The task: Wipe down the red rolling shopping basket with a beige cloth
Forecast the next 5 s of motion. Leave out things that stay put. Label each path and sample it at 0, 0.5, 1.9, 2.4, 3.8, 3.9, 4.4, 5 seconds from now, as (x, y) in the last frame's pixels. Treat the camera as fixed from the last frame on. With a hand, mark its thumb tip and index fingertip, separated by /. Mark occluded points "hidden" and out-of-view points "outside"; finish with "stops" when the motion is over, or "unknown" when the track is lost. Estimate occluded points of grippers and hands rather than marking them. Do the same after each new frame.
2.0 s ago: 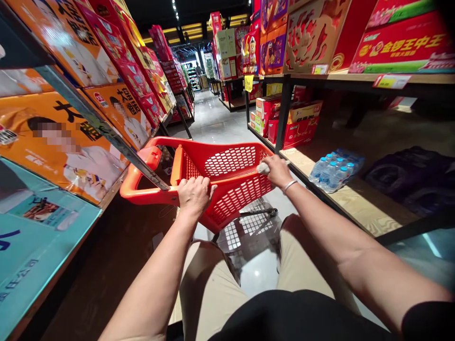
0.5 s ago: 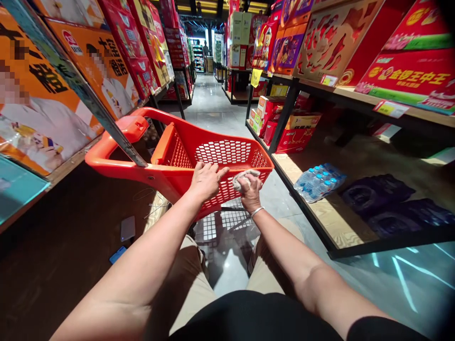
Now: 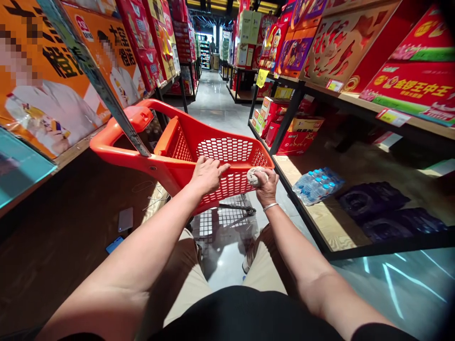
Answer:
red rolling shopping basket: (198, 161) (199, 161) (197, 162) (197, 161) (204, 153) (203, 153) (203, 153) (199, 152)
beige cloth: (255, 176) (262, 181) (259, 166) (256, 167) (248, 177) (243, 179) (256, 176) (258, 162)
left hand: (220, 174)/(228, 167) (220, 175)/(228, 168) (223, 178)/(228, 168) (223, 179)/(228, 167) (222, 170)/(226, 166) (229, 178)/(234, 170) (230, 180)/(229, 176) (232, 188)/(231, 185)
right hand: (254, 183)/(252, 175) (263, 186)/(261, 178) (264, 174)/(260, 159) (263, 175)/(252, 164) (254, 188)/(247, 173) (249, 190)/(241, 174) (258, 184)/(252, 171) (255, 165)/(253, 162)

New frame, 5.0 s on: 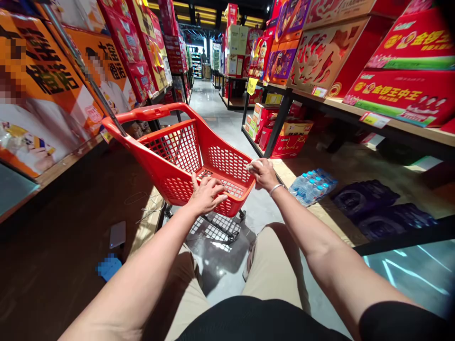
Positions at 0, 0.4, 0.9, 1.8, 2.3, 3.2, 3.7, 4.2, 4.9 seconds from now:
red rolling shopping basket: (192, 161) (193, 161) (193, 162) (191, 160) (198, 157) (200, 151) (198, 153) (197, 153) (190, 156)
beige cloth: (252, 168) (238, 195) (242, 202) (229, 210) (235, 204) (220, 194) (219, 203) (233, 190) (213, 184)
left hand: (226, 195)/(226, 192) (228, 193)/(227, 191) (227, 194)/(227, 192) (226, 190)/(227, 192) (220, 182)/(219, 185) (210, 181)/(210, 184) (212, 182)/(210, 188) (210, 184)/(208, 190) (204, 188)/(206, 189)
right hand: (249, 171)/(247, 168) (238, 202)/(233, 196) (241, 213)/(236, 205) (235, 222)/(227, 219) (238, 212)/(233, 205) (220, 196)/(215, 197) (219, 208)/(215, 211) (233, 198)/(225, 194) (220, 188)/(211, 176)

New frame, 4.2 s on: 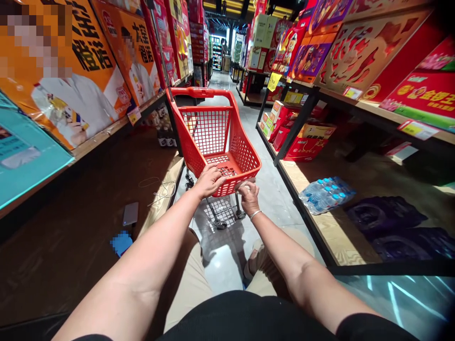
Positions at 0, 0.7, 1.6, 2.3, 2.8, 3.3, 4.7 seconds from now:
red rolling shopping basket: (216, 144) (209, 145) (207, 147) stops
beige cloth: (246, 186) (228, 176) (232, 205) (229, 181) (217, 183) (237, 178) (236, 163)
left hand: (225, 177)/(222, 182) (219, 179)/(220, 181) (219, 188)/(221, 178) (213, 189)/(220, 179) (211, 188)/(213, 181) (209, 189)/(214, 184) (218, 191)/(221, 178)
right hand: (245, 193)/(237, 189) (235, 181)/(227, 169) (236, 208)/(230, 202) (236, 190)/(229, 177) (221, 188)/(216, 176) (238, 174)/(231, 166) (242, 170)/(236, 159)

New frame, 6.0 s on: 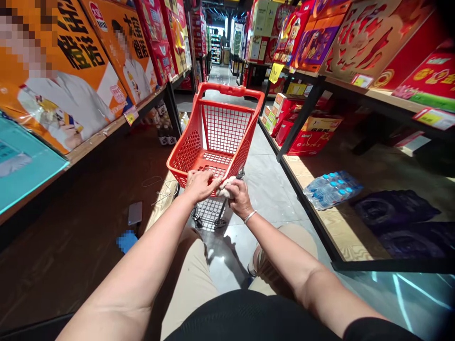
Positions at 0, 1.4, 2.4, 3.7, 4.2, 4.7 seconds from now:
red rolling shopping basket: (216, 144) (209, 147) (215, 147) (215, 150) (215, 150) (221, 153)
beige cloth: (227, 188) (219, 176) (219, 175) (224, 200) (228, 187) (247, 161)
left hand: (221, 179)/(213, 184) (214, 190)/(211, 193) (207, 191)/(210, 192) (211, 186)/(211, 188) (211, 187)/(210, 189) (207, 188)/(208, 190)
right hand: (228, 194)/(223, 188) (225, 186)/(218, 173) (219, 184)/(221, 172) (227, 203)/(223, 197) (229, 192)/(228, 183) (240, 168)/(248, 159)

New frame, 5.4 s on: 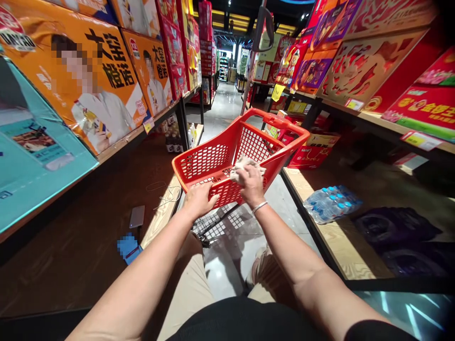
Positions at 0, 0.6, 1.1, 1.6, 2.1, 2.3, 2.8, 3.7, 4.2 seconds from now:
beige cloth: (243, 170) (269, 157) (233, 172) (268, 158) (256, 165) (271, 157) (247, 166) (240, 193) (256, 177)
left hand: (216, 195)/(214, 187) (212, 187)/(209, 188) (223, 191)/(218, 169) (227, 192)/(225, 176) (229, 188)/(231, 172) (229, 187)/(230, 173) (232, 184)/(234, 165) (229, 178)/(233, 169) (228, 185)/(233, 169)
right hand: (240, 182)/(234, 172) (266, 160)/(265, 157) (227, 184)/(220, 178) (270, 166)/(263, 157) (260, 171)/(252, 164) (277, 164)/(269, 155) (245, 174)/(240, 167) (233, 201)/(228, 199) (258, 184)/(253, 180)

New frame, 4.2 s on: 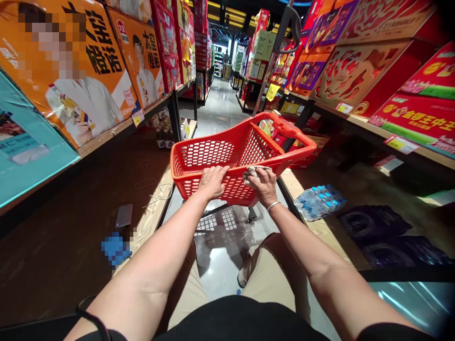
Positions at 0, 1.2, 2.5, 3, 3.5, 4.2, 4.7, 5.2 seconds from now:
beige cloth: (251, 175) (260, 165) (241, 180) (240, 197) (253, 186) (254, 199) (262, 192) hidden
left hand: (222, 183)/(228, 167) (223, 174)/(223, 172) (238, 169)/(238, 166) (238, 170)/(238, 166) (229, 179)/(237, 167) stops
right hand: (252, 182)/(248, 179) (267, 165)/(259, 160) (238, 187)/(232, 181) (239, 207)/(235, 208) (255, 191)/(251, 188) (256, 204)/(255, 193) (259, 196)/(267, 189) unknown

